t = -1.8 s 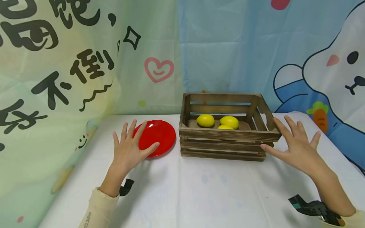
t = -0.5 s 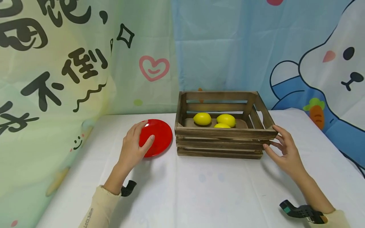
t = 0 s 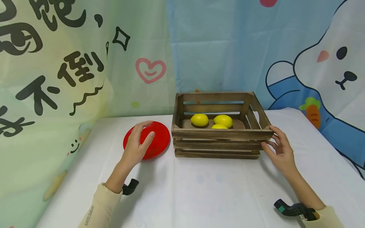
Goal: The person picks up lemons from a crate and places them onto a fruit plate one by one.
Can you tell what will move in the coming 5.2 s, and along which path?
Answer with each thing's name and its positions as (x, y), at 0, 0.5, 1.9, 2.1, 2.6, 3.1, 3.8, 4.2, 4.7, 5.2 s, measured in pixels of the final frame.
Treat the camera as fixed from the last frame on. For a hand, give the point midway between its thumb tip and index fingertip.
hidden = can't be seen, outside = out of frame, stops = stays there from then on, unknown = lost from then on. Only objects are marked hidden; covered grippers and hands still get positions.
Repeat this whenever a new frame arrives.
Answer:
left hand: (162, 128) (173, 122) (197, 101) (203, 100) (212, 97) (227, 93) (237, 88) (242, 94) (245, 107) (244, 116)

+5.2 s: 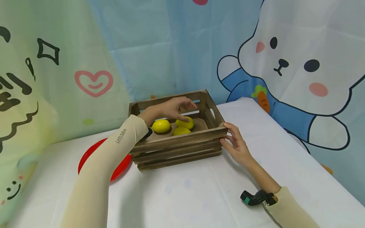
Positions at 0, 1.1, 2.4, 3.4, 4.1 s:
yellow lemon: (185, 123) (185, 124) (185, 123) (191, 110) (192, 101)
left hand: (199, 115) (198, 124) (196, 123) (203, 111) (204, 102)

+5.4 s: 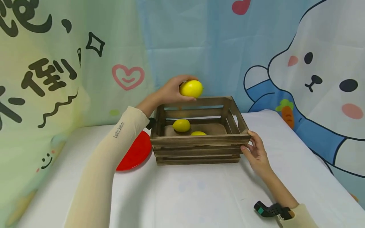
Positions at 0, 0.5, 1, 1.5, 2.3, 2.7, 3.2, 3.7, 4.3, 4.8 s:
yellow lemon: (191, 89) (165, 93) (145, 104) (134, 115) (124, 131) (123, 134) (121, 134) stops
left hand: (203, 91) (180, 93) (161, 103) (150, 113) (139, 129) (136, 131) (135, 132) (136, 132) (135, 123) (145, 111)

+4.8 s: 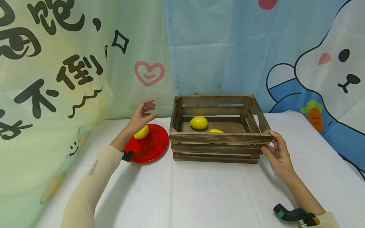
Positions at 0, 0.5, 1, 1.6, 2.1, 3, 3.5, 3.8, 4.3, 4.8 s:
left hand: (164, 108) (172, 96) (187, 87) (211, 80) (230, 80) (239, 115) (240, 125) (237, 127) (230, 130) (228, 135)

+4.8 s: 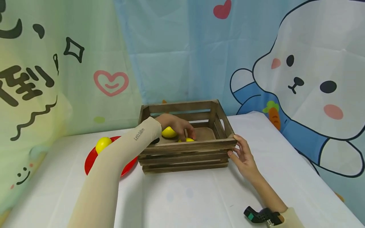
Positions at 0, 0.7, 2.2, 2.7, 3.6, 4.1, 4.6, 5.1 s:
yellow lemon: (187, 141) (189, 139) (193, 107) (188, 104) (163, 106) (129, 106) (113, 125) (121, 141)
left hand: (198, 140) (200, 138) (206, 110) (202, 107) (180, 109) (147, 104) (129, 120) (135, 137)

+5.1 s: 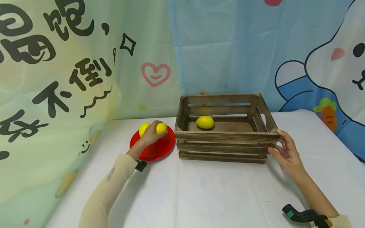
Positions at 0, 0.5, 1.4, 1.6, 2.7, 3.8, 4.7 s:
left hand: (172, 127) (173, 130) (179, 111) (183, 104) (221, 89) (230, 93) (220, 121)

